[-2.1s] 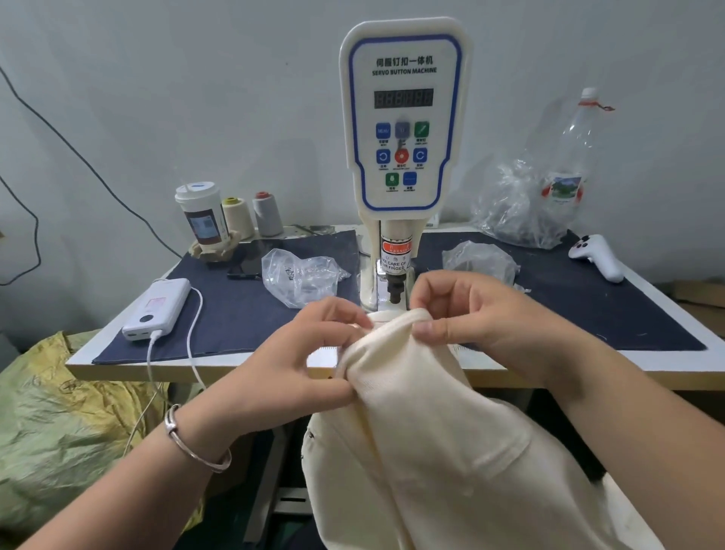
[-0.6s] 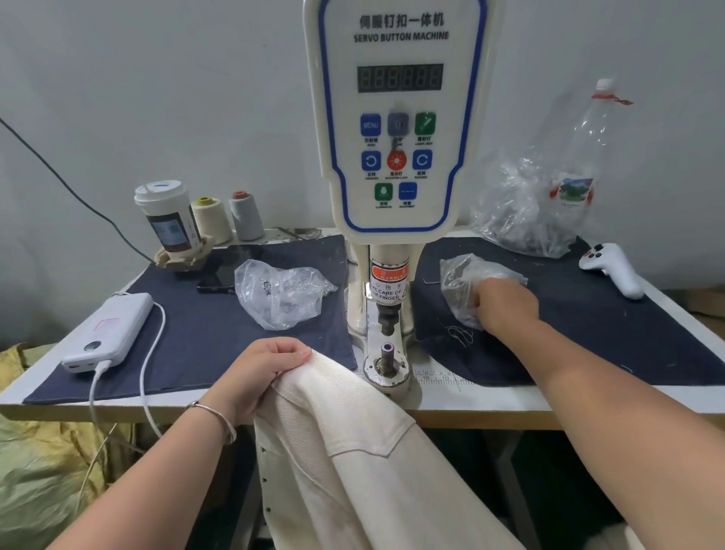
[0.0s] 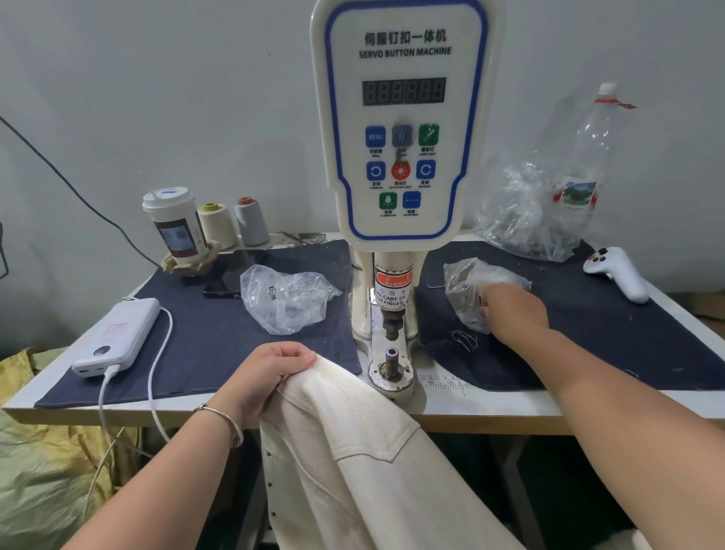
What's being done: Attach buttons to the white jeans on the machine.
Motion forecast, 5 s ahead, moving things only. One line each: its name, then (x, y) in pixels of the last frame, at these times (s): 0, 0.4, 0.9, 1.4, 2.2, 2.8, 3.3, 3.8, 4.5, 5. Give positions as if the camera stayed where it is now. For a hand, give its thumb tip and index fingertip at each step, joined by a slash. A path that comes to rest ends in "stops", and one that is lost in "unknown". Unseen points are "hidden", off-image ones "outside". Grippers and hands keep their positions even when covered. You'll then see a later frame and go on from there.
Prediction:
white jeans: (362, 465) (362, 468) (363, 472) (364, 474) (395, 524) (414, 535) (338, 476) (311, 454) stops
left hand: (315, 359)/(316, 368) (315, 358)/(317, 368) (315, 357)/(317, 367) (316, 358)/(315, 369) (339, 428)/(381, 422) (341, 421)/(342, 427) (304, 387)/(309, 384) (303, 381)/(330, 372) (304, 381)/(327, 370) (303, 379)/(315, 372)
right hand: (488, 306)/(493, 306) (487, 298)/(486, 311) (392, 343)/(396, 351) (395, 343)/(392, 348) (387, 407)/(366, 385) (424, 458)/(421, 435) (293, 307)/(289, 297) (290, 295)/(289, 280) (289, 298)/(291, 274) (294, 288)/(292, 273)

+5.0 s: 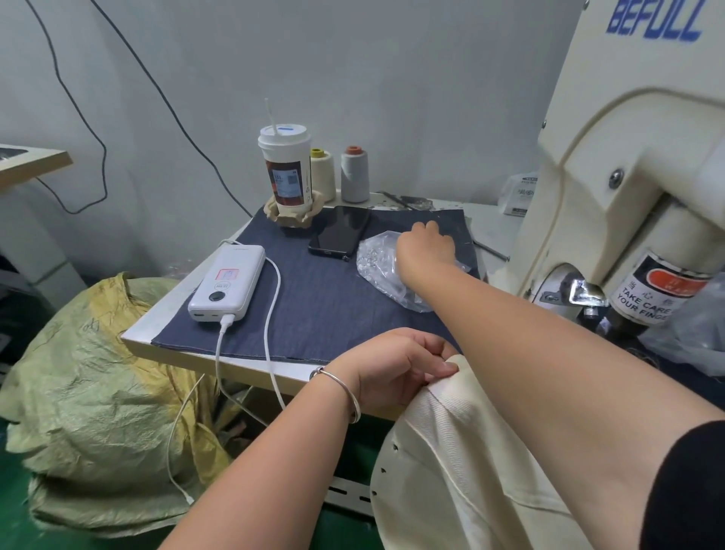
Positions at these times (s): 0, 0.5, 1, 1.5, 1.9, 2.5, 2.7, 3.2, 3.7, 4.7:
white jeans: (464, 471) (462, 472) (489, 507) (551, 546) (552, 546) (547, 544) (547, 546) (552, 542) (552, 547) outside
small silver button tack: hidden hidden hidden hidden (690, 410) (679, 379) (615, 364) (589, 363) (595, 364) hidden
left hand: (454, 378)/(463, 371) (448, 378)/(452, 376) (453, 369)/(477, 364) (465, 395)/(470, 392) (462, 395)/(467, 394) (457, 390)/(468, 391) (458, 390)/(470, 393) (457, 388)/(470, 392) (457, 388)/(470, 393) outside
right hand: (414, 260)/(410, 241) (418, 246)/(408, 241) (403, 282)/(401, 292) (693, 396)/(700, 420) (692, 396)/(693, 407) (673, 375)/(687, 387) (618, 360)/(631, 368) (581, 365)/(606, 366) (584, 365)/(613, 362) outside

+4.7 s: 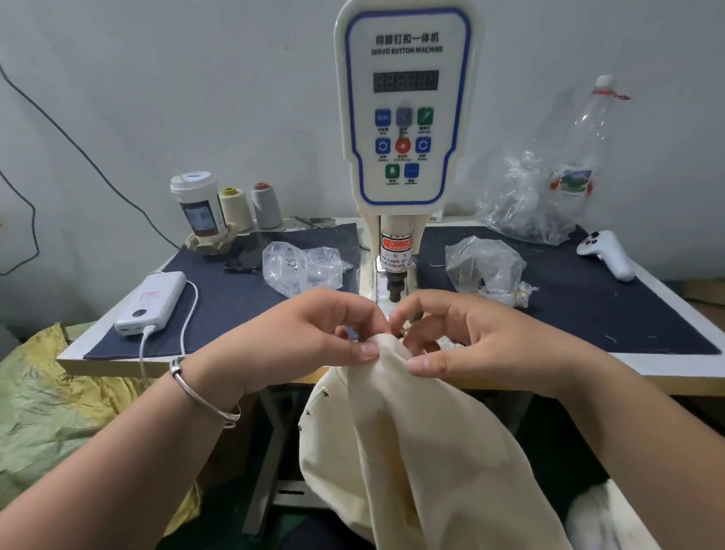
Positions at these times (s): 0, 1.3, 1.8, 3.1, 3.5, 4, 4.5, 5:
white jeans: (419, 454) (421, 413) (419, 413) (418, 416) (417, 413) (415, 417) (428, 476) (498, 511)
small metal button cap: hidden hidden hidden hidden (394, 312) (399, 324) (428, 356) (438, 309)
left hand: (383, 350)/(391, 354) (370, 304)/(349, 322) (371, 314)/(357, 330) (365, 317)/(363, 331) (364, 317)/(363, 331) (365, 324)/(358, 339) (381, 345)/(361, 369) (352, 356)/(380, 305)
right hand: (403, 364)/(393, 349) (427, 305)/(441, 311) (429, 317)/(440, 324) (428, 317)/(437, 322) (428, 319)/(436, 324) (435, 328)/(443, 334) (487, 390)/(454, 367) (563, 405)/(505, 375)

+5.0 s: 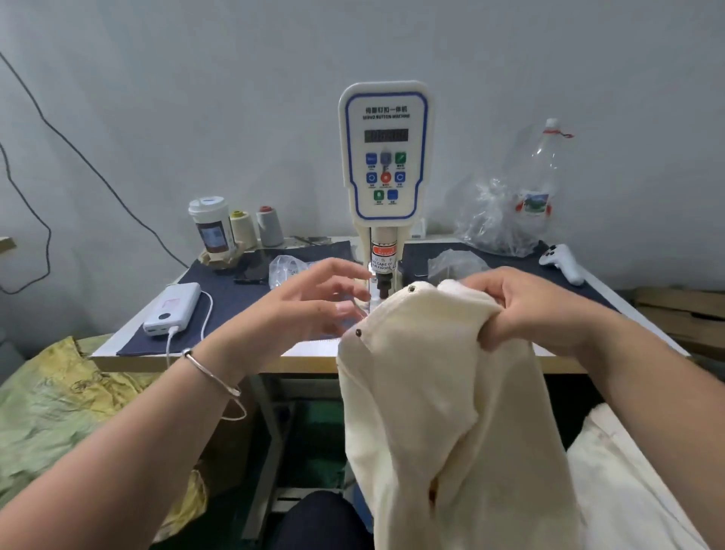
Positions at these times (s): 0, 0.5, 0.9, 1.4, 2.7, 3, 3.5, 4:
white jeans: (453, 420) (549, 382) (443, 414) (343, 426) (391, 395) (384, 394) (429, 390) (532, 353)
left hand: (353, 315)/(371, 286) (420, 393)/(461, 307) (425, 307)/(433, 262) (294, 274)/(323, 255) (367, 320)/(381, 284) (340, 260)/(359, 267) (359, 339)/(356, 345) (421, 366)/(421, 386)
right hand: (494, 347)/(457, 331) (555, 238)/(484, 223) (379, 256)/(386, 267) (416, 360)/(388, 337) (395, 261)/(378, 262) (404, 339)/(383, 315) (459, 281)/(432, 285) unknown

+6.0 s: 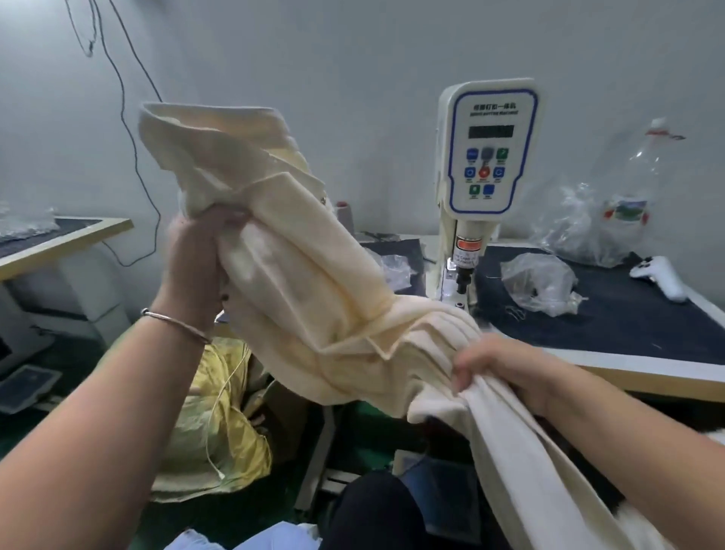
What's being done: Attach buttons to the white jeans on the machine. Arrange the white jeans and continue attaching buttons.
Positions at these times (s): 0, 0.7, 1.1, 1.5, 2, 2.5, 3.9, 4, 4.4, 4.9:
white jeans: (346, 318) (331, 295) (230, 451) outside outside outside outside outside outside outside
left hand: (243, 216)/(241, 203) (318, 270)/(333, 227) unknown
right hand: (470, 399)/(440, 390) (323, 191)/(324, 194) unknown

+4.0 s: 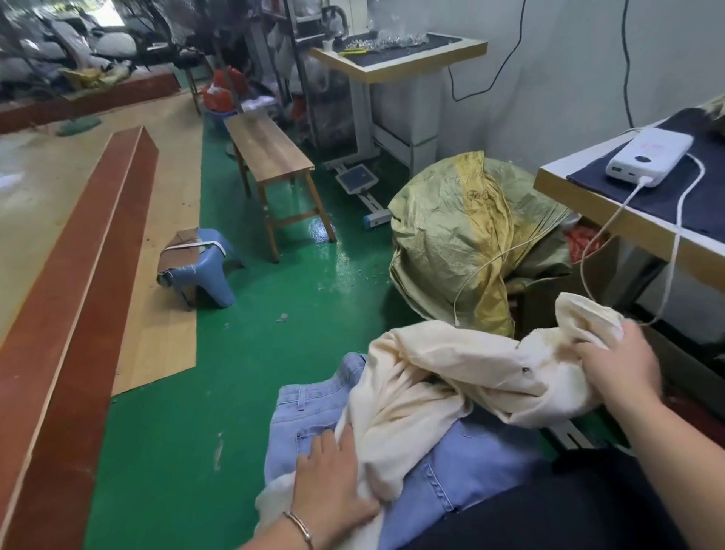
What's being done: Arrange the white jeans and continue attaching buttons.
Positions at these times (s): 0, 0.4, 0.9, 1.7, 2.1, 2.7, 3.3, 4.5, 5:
white jeans: (436, 380) (424, 403) (388, 432) (406, 439) (613, 485) hidden hidden hidden hidden
left hand: (380, 490)/(351, 410) (260, 444)/(268, 443) (364, 472)/(351, 411) (351, 416)/(354, 422) outside unknown
right hand: (573, 341)/(601, 321) (591, 324)/(625, 310) (460, 434)/(429, 392) (447, 469)/(423, 451) outside unknown

